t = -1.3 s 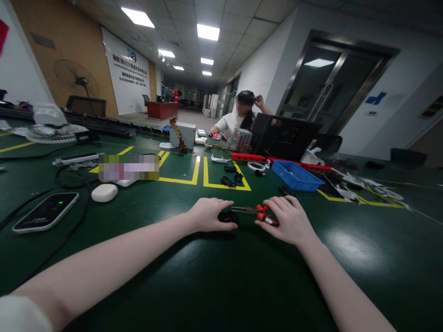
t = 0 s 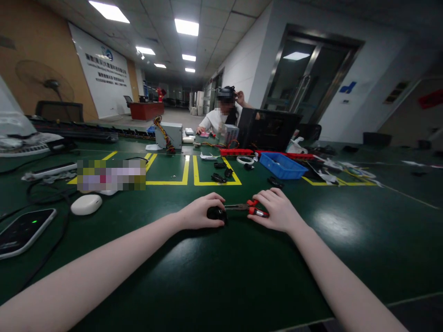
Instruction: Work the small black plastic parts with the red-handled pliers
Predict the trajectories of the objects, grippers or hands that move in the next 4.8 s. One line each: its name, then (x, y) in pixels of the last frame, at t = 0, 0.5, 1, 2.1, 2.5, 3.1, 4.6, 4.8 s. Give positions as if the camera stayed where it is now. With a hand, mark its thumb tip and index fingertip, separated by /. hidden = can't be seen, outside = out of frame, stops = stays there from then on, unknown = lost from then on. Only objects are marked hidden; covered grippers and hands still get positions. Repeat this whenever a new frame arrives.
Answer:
left hand: (222, 224)/(227, 212) (219, 222)/(223, 212) (219, 221)/(223, 212) (219, 222)/(222, 213) (218, 220)/(222, 210) (218, 219)/(221, 210) (217, 219)/(221, 208) (217, 219)/(221, 204)
right hand: (249, 214)/(251, 200) (247, 216)/(250, 202) (245, 216)/(249, 203) (246, 217)/(252, 204) (244, 217)/(251, 205) (244, 218)/(251, 210) (246, 214)/(251, 202) (245, 214)/(250, 202)

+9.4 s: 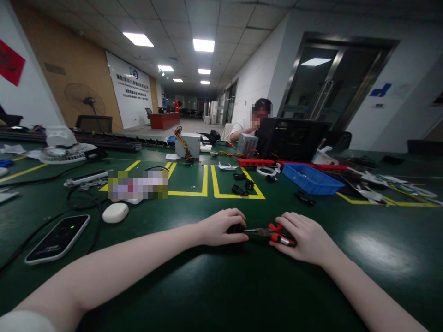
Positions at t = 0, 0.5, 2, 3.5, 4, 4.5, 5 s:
left hand: (247, 239)/(249, 231) (242, 244)/(249, 230) (239, 249)/(243, 231) (242, 247)/(244, 224) (243, 248)/(247, 215) stops
right hand: (273, 240)/(275, 223) (276, 234)/(279, 215) (269, 241)/(272, 228) (268, 239)/(270, 224) (267, 235)/(270, 221) (272, 230)/(271, 218) (281, 227)/(265, 213)

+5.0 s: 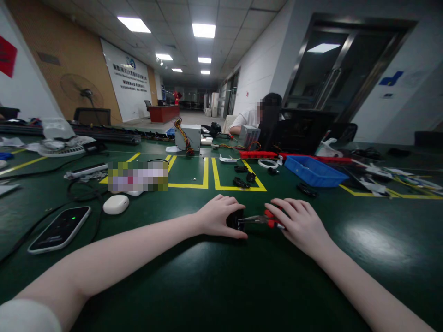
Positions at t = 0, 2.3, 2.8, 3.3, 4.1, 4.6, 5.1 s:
red-handled pliers: (267, 219) hidden hidden (276, 220) (272, 220) (274, 215) (276, 211)
small black plastic part: (235, 219) (245, 212) (237, 214) (236, 211) (249, 210) (246, 209) (246, 212)
left hand: (247, 239)/(247, 208) (247, 221)/(260, 206) (241, 227)/(247, 213) (237, 221)/(248, 208) (241, 216)/(251, 213) (240, 214)/(252, 210) (242, 218)/(249, 213)

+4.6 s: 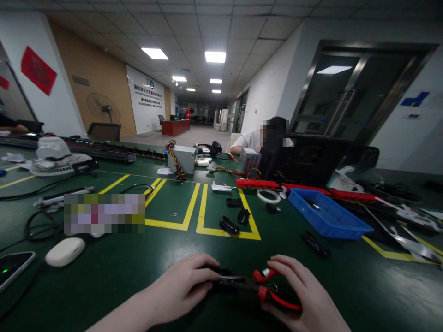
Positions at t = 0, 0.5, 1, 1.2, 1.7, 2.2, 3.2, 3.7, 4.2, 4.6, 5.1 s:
red-handled pliers: (259, 287) (261, 280) (257, 283) (254, 294) (251, 296) stops
left hand: (208, 284)/(226, 280) (209, 292)/(221, 283) (207, 286)/(220, 280) (210, 290)/(219, 283) (209, 290)/(218, 285) (206, 289)/(218, 283) (207, 294)/(217, 287) stops
right hand: (271, 298)/(267, 264) (270, 293)/(272, 258) (266, 295)/(265, 265) (260, 301)/(260, 271) (259, 307)/(258, 274) (261, 309)/(258, 277) (258, 313)/(259, 281) (257, 315)/(257, 282) (260, 311)/(258, 277) (259, 310)/(259, 276) (256, 309)/(255, 278)

